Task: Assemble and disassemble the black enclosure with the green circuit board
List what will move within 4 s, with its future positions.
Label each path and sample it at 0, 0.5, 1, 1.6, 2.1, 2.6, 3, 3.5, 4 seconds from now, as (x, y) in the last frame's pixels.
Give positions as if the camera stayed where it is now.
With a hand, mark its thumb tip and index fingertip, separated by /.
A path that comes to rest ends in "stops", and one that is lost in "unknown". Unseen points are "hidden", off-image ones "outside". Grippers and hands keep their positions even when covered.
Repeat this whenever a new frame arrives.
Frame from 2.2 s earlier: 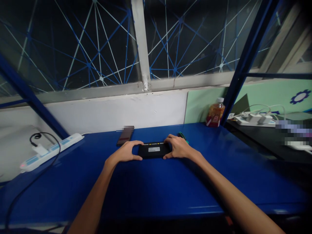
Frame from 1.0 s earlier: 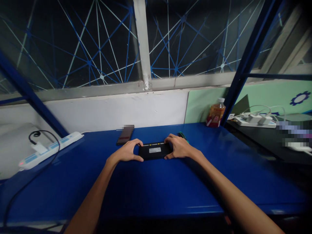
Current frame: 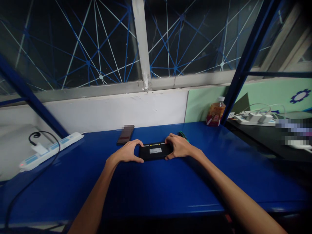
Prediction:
left hand: (142, 162)/(143, 148) (143, 162)/(143, 148) (144, 161)/(144, 148) (143, 160)/(144, 147) (146, 162)/(148, 146) (154, 161)/(152, 149) (153, 161)/(152, 148) (152, 161)/(152, 148) (156, 162)/(153, 148)

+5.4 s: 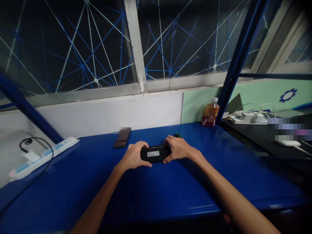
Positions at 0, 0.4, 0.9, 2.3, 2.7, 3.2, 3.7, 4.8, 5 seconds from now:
black enclosure with yellow port markings: (154, 154) (154, 154) (154, 154) (155, 155) (154, 151) (143, 142) (145, 147) (151, 154) (151, 153)
green and black screwdriver: (178, 135) (178, 135) (178, 135) (183, 142) (183, 141) (182, 140) (182, 140) (183, 137) (183, 137)
left hand: (151, 166)/(148, 149) (151, 165)/(150, 149) (151, 166)/(151, 148) (158, 164)/(156, 149) (156, 157)/(156, 146) (138, 135)/(149, 139) (142, 137)/(154, 145) (153, 157)/(150, 143) (156, 161)/(151, 142)
right hand: (165, 164)/(166, 146) (165, 164)/(164, 145) (164, 165)/(163, 147) (178, 139)/(183, 139) (178, 139)/(183, 138) (177, 139)/(183, 139) (177, 138)/(183, 138) (177, 133)/(183, 134) (177, 133)/(182, 134)

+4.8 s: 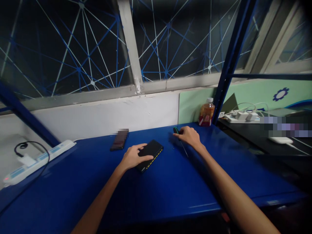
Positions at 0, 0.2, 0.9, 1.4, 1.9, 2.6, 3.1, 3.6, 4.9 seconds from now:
green and black screwdriver: (179, 138) (179, 138) (180, 126) (181, 128) (180, 127) (170, 130) stops
left hand: (150, 158)/(147, 145) (153, 163)/(148, 143) (162, 155)/(156, 140) (162, 159)/(160, 143) (162, 161)/(162, 145) (160, 144)/(160, 146) (158, 145)/(159, 145) stops
right hand: (174, 134)/(180, 135) (174, 134)/(180, 135) (179, 123)/(181, 127) (180, 125)/(181, 127) (178, 125)/(180, 127) (170, 125)/(173, 128) (170, 125)/(172, 127) stops

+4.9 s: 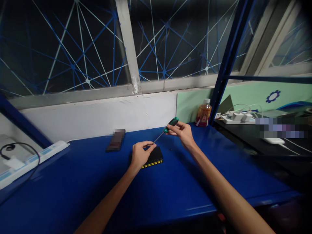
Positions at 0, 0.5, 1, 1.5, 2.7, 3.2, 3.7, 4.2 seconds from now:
black enclosure with yellow port markings: (148, 157) (148, 157) (148, 157) (148, 157) (148, 158) (148, 147) stops
green and black screwdriver: (168, 129) (168, 129) (168, 130) (166, 131) (171, 128) (176, 123) (173, 124) (173, 124)
left hand: (155, 144)/(155, 144) (153, 145)/(154, 146) (154, 147)/(154, 148) (154, 147)/(154, 149) (164, 164)/(158, 144) (159, 153)/(155, 136) (157, 150)/(154, 134) (157, 150)/(154, 135)
right hand: (168, 126)/(169, 126) (168, 126)/(169, 126) (168, 127)/(168, 127) (166, 128)/(166, 128) (171, 124)/(174, 120) (177, 120)/(185, 111) (175, 120)/(182, 112) (176, 121)/(180, 113)

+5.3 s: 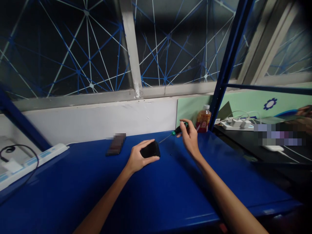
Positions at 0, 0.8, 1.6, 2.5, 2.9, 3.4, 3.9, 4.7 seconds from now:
black enclosure with yellow port markings: (148, 151) (148, 152) (147, 154) (147, 161) (148, 160) (144, 162) (144, 162) (146, 160)
green and black screwdriver: (176, 132) (175, 132) (177, 141) (179, 151) stops
left hand: (158, 158)/(156, 140) (158, 159)/(155, 140) (160, 161)/(157, 143) (163, 173)/(162, 151) (162, 172)/(162, 150) (163, 175)/(163, 150) (162, 173)/(162, 151) (164, 170)/(162, 149)
right hand: (180, 124)/(180, 121) (177, 126)/(178, 122) (178, 137)/(182, 138) (180, 149)/(183, 148) (180, 147)/(184, 150) (180, 146)/(183, 147) (180, 149)/(182, 149) (180, 149)/(185, 151)

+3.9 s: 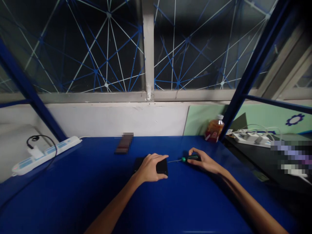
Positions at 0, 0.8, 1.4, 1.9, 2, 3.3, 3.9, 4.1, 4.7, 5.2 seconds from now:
green and black screwdriver: (186, 159) (187, 159) (186, 161) (186, 160) (187, 161) (196, 155) stops
left hand: (168, 180)/(170, 157) (170, 176)/(170, 155) (169, 177)/(170, 157) (169, 178)/(171, 158) (169, 177)/(171, 158) (171, 174)/(172, 157) (176, 176)/(173, 161) (175, 172)/(175, 162) (174, 166)/(176, 167) (174, 165)/(177, 165)
right hand: (188, 158)/(190, 158) (188, 157)/(193, 160) (187, 162)/(190, 159) (187, 163)/(190, 161) (188, 165)/(190, 161) (196, 151)/(200, 153) stops

